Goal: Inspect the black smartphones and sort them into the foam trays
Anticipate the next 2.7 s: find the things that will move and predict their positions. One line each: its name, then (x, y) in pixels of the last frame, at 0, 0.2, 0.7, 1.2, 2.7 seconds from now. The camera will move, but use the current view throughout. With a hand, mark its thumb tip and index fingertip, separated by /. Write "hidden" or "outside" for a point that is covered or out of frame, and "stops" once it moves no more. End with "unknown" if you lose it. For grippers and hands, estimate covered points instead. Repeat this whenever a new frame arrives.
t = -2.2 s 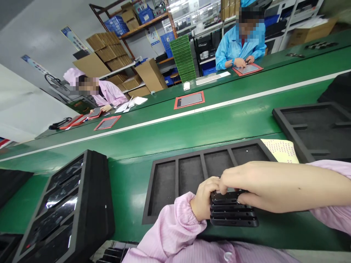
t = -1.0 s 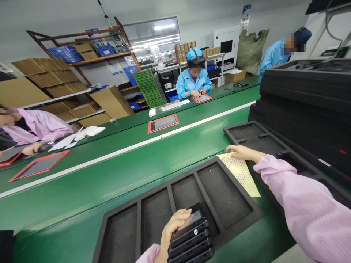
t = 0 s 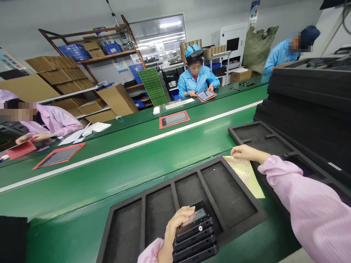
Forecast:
stack of black smartphones: (195, 234) (195, 233) (201, 234) (203, 240) (193, 240)
left hand: (177, 236)/(187, 220) (178, 234)/(187, 219) (199, 251)/(192, 221) (195, 246)/(194, 227) (204, 248)/(193, 222)
right hand: (227, 156)/(231, 158) (228, 156)/(232, 158) (229, 149)/(232, 150) (220, 197)/(214, 208) (211, 240)/outside

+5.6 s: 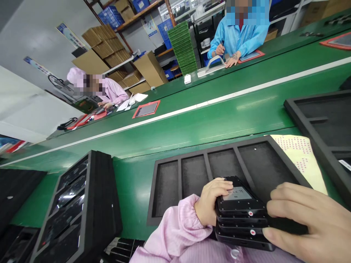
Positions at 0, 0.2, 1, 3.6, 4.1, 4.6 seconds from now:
stack of black smartphones: (241, 215) (241, 209) (235, 186) hidden outside outside
left hand: (233, 219)/(230, 195) (233, 215)/(229, 193) (240, 213)/(216, 174) unknown

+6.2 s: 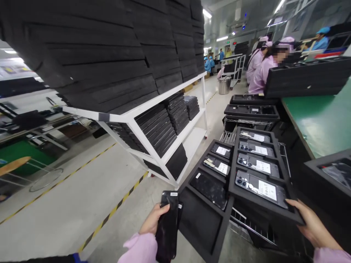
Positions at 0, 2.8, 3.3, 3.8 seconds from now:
stack of black smartphones: (168, 225) hidden hidden (223, 170)
foam tray with four labeled phones: (258, 169) (260, 161) (260, 161) hidden
foam tray with three phones: (208, 191) (193, 206) (203, 178) (250, 159)
right hand: (282, 195)/(285, 196) (211, 223)/(213, 216) (220, 194)/(227, 175) (259, 163)/(265, 159)

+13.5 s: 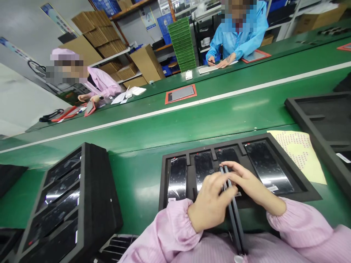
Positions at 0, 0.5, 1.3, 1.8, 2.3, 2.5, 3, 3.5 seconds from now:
pair of black smartphones: (233, 208) (231, 203) (231, 205) (222, 176) (231, 189) (237, 194) (247, 205) (236, 201)
left hand: (226, 194)/(234, 187) (221, 181)/(220, 168) (225, 185)/(221, 168) (236, 205)/(222, 165) (240, 199)/(214, 161) (236, 201)/(243, 179) (244, 223)/(254, 206) (239, 203)/(238, 195)
right hand: (224, 174)/(219, 165) (225, 179)/(222, 169) (224, 183)/(220, 168) unknown

